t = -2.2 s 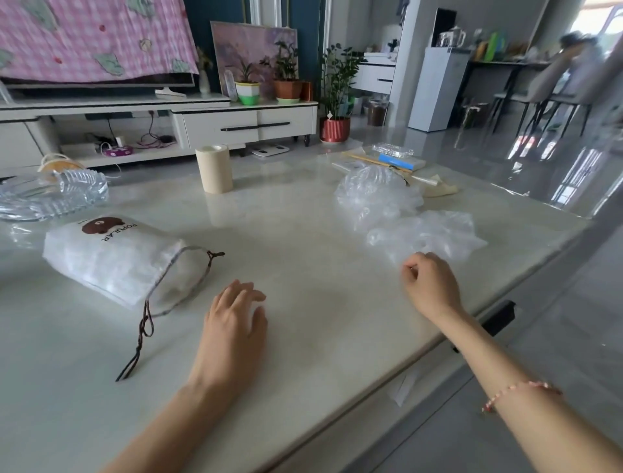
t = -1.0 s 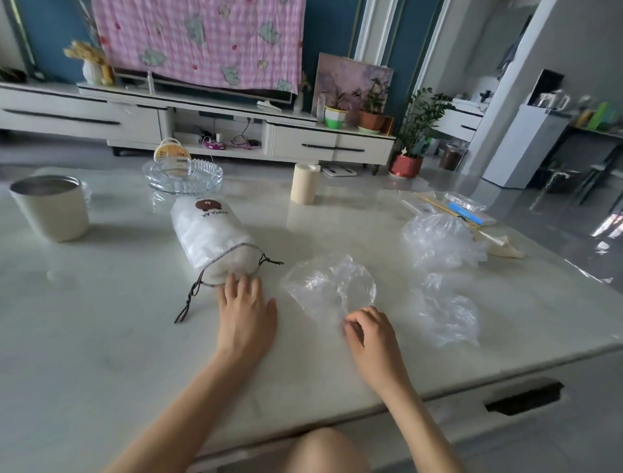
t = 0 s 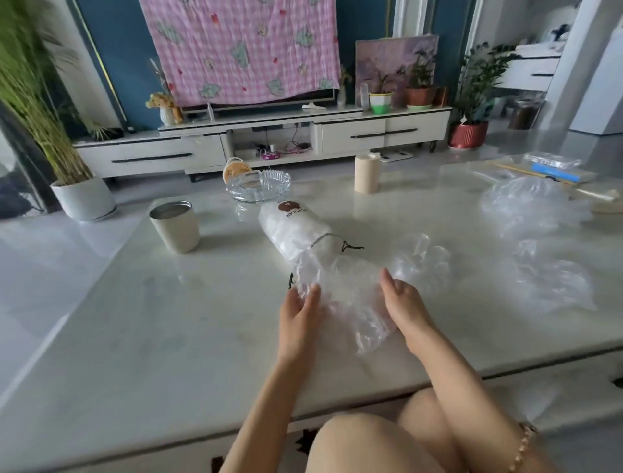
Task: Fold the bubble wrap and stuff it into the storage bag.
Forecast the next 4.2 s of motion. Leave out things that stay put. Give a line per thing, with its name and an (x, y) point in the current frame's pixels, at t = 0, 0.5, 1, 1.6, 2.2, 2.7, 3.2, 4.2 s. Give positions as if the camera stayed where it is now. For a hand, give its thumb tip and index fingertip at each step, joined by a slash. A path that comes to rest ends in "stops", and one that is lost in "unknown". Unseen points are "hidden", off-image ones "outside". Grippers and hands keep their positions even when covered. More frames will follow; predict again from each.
clear plastic wrap piece: (343, 297) (339, 328) (338, 331) (344, 331) (349, 312) (337, 333) (336, 318) (335, 323)
left hand: (316, 277)/(324, 295) (298, 324)/(277, 332) (345, 335)/(327, 293) (344, 365)/(335, 346) (299, 271)/(296, 289) (352, 385)/(336, 332) (308, 310)/(299, 331) (317, 274)/(303, 276)
right hand: (377, 268)/(378, 299) (363, 294)/(381, 280) (339, 332)/(339, 292) (370, 359)/(370, 338) (366, 285)/(371, 295) (367, 369)/(347, 324) (357, 289)/(378, 310) (312, 299)/(312, 294)

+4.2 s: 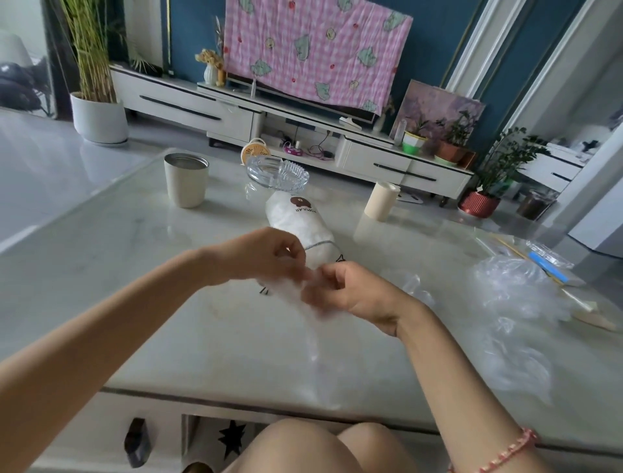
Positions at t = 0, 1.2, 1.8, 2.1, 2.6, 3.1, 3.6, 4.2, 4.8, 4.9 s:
white drawstring storage bag with bear print: (302, 222) (302, 222) (302, 222) (302, 222) (302, 222) (302, 222) (302, 222) (305, 225) (287, 226) (282, 224)
clear plastic wrap piece: (311, 327) (301, 327) (321, 306) (313, 303) (320, 312) (315, 302) (311, 296) (313, 257) hidden hidden
left hand: (311, 274)/(298, 271) (312, 291)/(317, 298) (334, 302)/(325, 302) (299, 293)/(306, 293) (293, 304)/(315, 306) (312, 301)/(318, 287) (319, 285)/(328, 285) (308, 242)/(315, 224) (303, 258)/(304, 246) (305, 253)/(301, 237)
right hand: (298, 296)/(300, 291) (329, 339)/(302, 287) (309, 304)/(313, 322) (336, 316)/(343, 317) (332, 325)/(342, 325) (304, 315)/(309, 293) (305, 286)/(309, 289) (320, 252)/(323, 253) (349, 287)/(372, 258) (371, 310)/(395, 290)

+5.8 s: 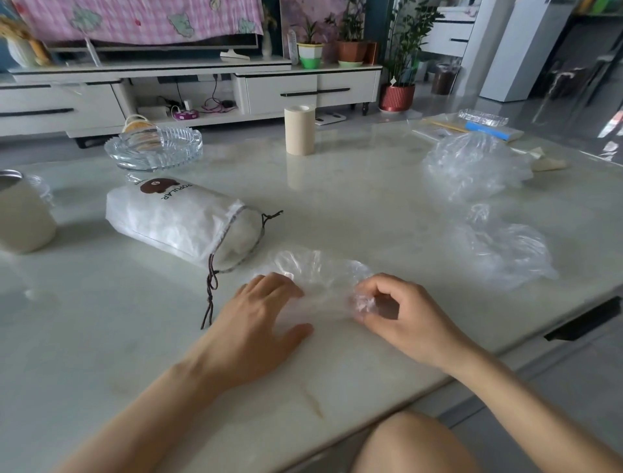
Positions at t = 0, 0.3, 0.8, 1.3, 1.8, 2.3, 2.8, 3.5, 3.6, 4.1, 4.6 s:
clear plastic wrap piece: (319, 283) (311, 279) (308, 288) (310, 302) (333, 312) (367, 321) (297, 330) (309, 334) (300, 319) (296, 295) (295, 282)
left hand: (307, 318)/(306, 291) (288, 284)/(276, 301) (291, 275)/(282, 297) (279, 276)/(263, 267) (297, 281)/(272, 286) (277, 247)/(266, 254) (283, 266)/(285, 279) (291, 297)/(301, 301) (282, 289)/(285, 296) (291, 281)/(294, 284) (276, 279)/(285, 276)
right hand: (355, 307)/(354, 303) (332, 281)/(358, 296) (335, 255)/(355, 281) (348, 262)/(367, 268) (345, 253)/(342, 223) (325, 299)/(323, 299) (292, 283)/(283, 277) (329, 279)/(304, 272) (341, 293)/(305, 254) (282, 311)/(277, 309) (302, 291)/(303, 266)

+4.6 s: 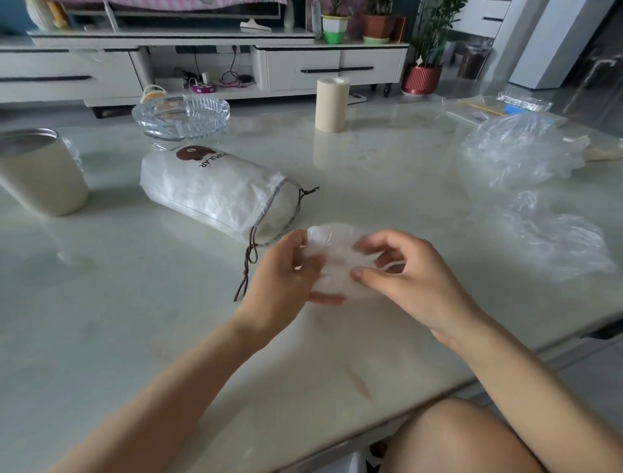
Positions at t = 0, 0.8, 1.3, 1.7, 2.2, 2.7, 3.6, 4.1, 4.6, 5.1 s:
white drawstring storage bag with bear print: (219, 192) (219, 192) (219, 192) (219, 192) (225, 190) (257, 197) (248, 199) stops
clear plastic wrap piece: (338, 260) (347, 273) (329, 274) (342, 240) (288, 222) (326, 214) hidden hidden hidden hidden
clear plastic wrap piece: (562, 240) (562, 240) (562, 240) (562, 240) (562, 240) (562, 240) (403, 221) (416, 215) (407, 215) (400, 262)
left hand: (320, 256)/(332, 252) (341, 268)/(336, 243) (323, 240)/(329, 242) (282, 216)/(284, 214) (275, 200)/(275, 165) (302, 227)/(307, 197) (432, 202)/(390, 206) (387, 184)/(396, 194) (368, 196)/(363, 216) (362, 204)/(384, 190)
right hand: (348, 270)/(351, 244) (360, 245)/(353, 245) (313, 277)/(320, 277) (334, 241)/(334, 250) (288, 209)/(298, 212) (325, 227)/(334, 193) (410, 217)/(403, 211) (441, 200)/(432, 193) (446, 202)/(441, 210) (480, 280)/(467, 291)

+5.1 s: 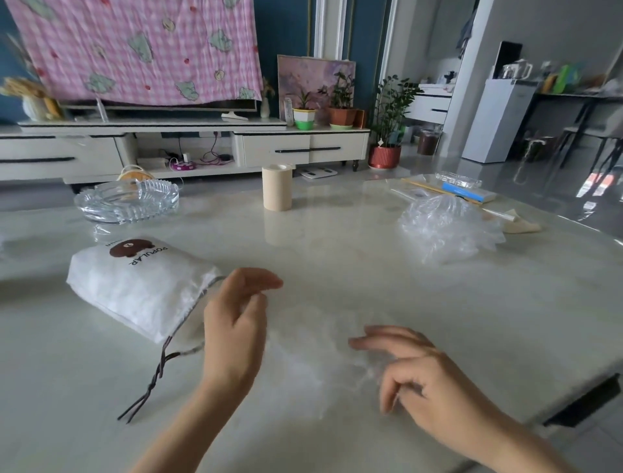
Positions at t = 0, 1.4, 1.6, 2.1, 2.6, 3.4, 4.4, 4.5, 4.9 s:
clear plastic wrap piece: (316, 356) (345, 347) (340, 340) (328, 334) (349, 355) (344, 347) (288, 340) (290, 330) (309, 322)
left hand: (261, 297)/(281, 283) (351, 410)/(330, 356) (318, 341)/(299, 352) (296, 304)/(278, 300) (311, 305)/(290, 314) (316, 310)/(316, 323) (287, 310)/(286, 312) (287, 312)/(285, 313) (308, 285)/(320, 304)
right hand: (397, 376)/(375, 394) (366, 342)/(373, 355) (351, 352)/(368, 350) (357, 294)/(376, 311) (338, 300)/(334, 276) (327, 304)/(316, 299) (305, 356)/(279, 338) (307, 349)/(285, 343) (294, 327)/(318, 348)

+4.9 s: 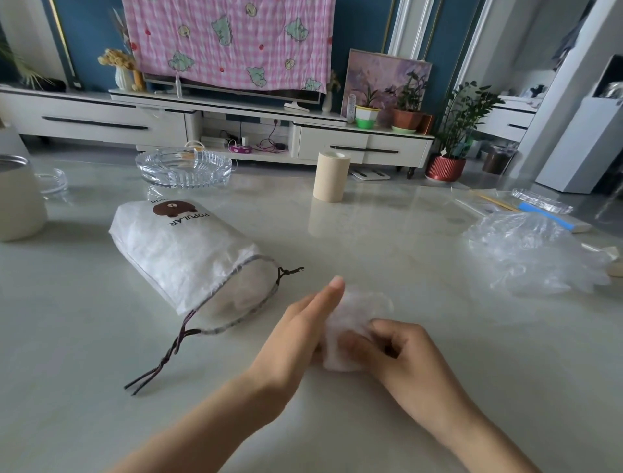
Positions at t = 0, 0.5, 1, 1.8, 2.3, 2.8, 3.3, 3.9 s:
white drawstring storage bag with bear print: (191, 260) (191, 260) (191, 260) (191, 260) (191, 260) (179, 254) (244, 256) (218, 238)
clear plastic wrap piece: (352, 330) (344, 314) (372, 328) (350, 331) (365, 338) (339, 335) (318, 274) hidden
left hand: (356, 285)/(363, 310) (326, 288)/(327, 307) (340, 319)/(360, 322) (351, 317)/(338, 315) (339, 321)/(351, 341) (236, 256)/(227, 213) (303, 275)/(318, 232) (231, 305)/(250, 244)
right hand: (332, 331)/(354, 362) (348, 333)/(367, 345) (373, 331)/(382, 323) (346, 338)/(340, 328) (359, 340)/(352, 336) (347, 333)/(366, 317) (306, 263)/(328, 255) (496, 282)/(532, 226)

